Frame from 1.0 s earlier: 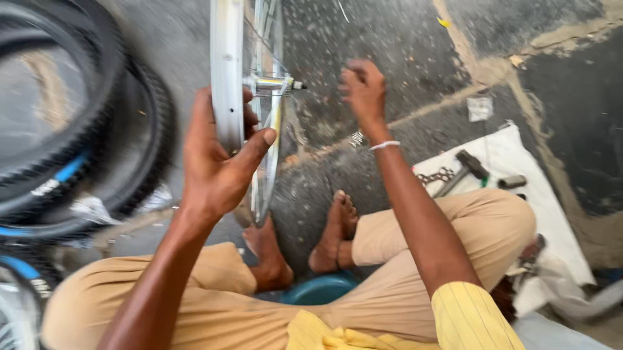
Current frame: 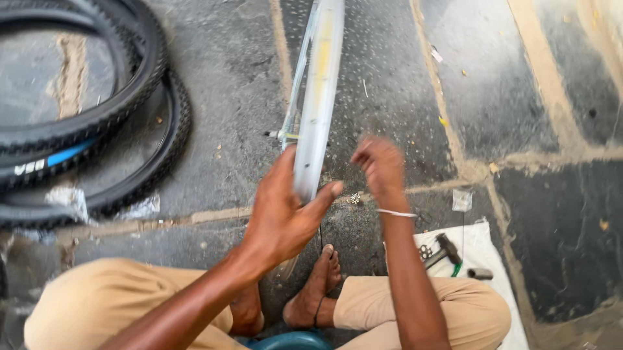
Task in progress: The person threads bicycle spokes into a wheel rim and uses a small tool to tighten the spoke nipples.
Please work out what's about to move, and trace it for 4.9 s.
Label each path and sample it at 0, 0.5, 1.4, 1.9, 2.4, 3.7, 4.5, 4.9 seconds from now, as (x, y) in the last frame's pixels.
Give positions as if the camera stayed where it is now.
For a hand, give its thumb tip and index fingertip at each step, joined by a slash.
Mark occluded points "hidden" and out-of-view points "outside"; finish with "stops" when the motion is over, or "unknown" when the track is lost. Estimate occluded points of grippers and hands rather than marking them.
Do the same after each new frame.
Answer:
silver spoked bicycle wheel: (310, 131) (295, 142) (280, 141) (295, 158) (295, 155) (290, 137) (306, 146) (298, 157)
left hand: (337, 187)/(313, 162) (339, 195)/(320, 168) (261, 162)/(262, 135) (242, 164)/(245, 141) (239, 163)/(244, 148) (286, 173)/(257, 145) (321, 183)/(294, 156) (332, 198)/(299, 182)
right hand: (366, 144)/(365, 148) (313, 171)/(310, 135) (273, 177)/(260, 148) (258, 175)/(243, 170) (253, 172)/(233, 178) (276, 168)/(279, 148) (322, 146)/(329, 133) (357, 212)/(358, 205)

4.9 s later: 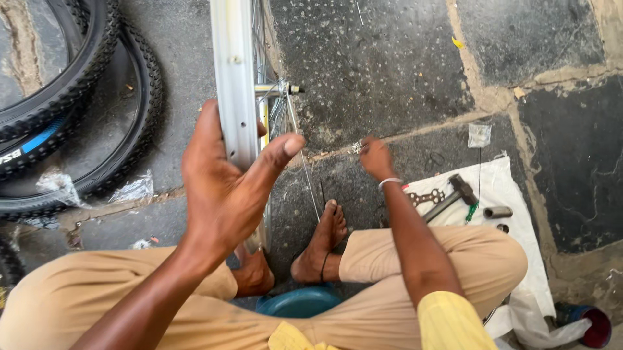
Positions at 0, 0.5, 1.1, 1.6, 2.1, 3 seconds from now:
silver spoked bicycle wheel: (248, 92) (258, 75) (249, 98) (243, 99) (234, 91) (259, 101)
left hand: (299, 142)/(260, 126) (307, 151)/(282, 121) (316, 153)/(284, 125) (307, 158)/(288, 116) (180, 125)/(173, 92) (173, 121)/(175, 94)
right hand: (363, 152)/(363, 145) (348, 155)/(353, 150) (279, 129)/(276, 68) (272, 135)/(265, 80) (216, 138)/(188, 105) (207, 122)/(181, 121)

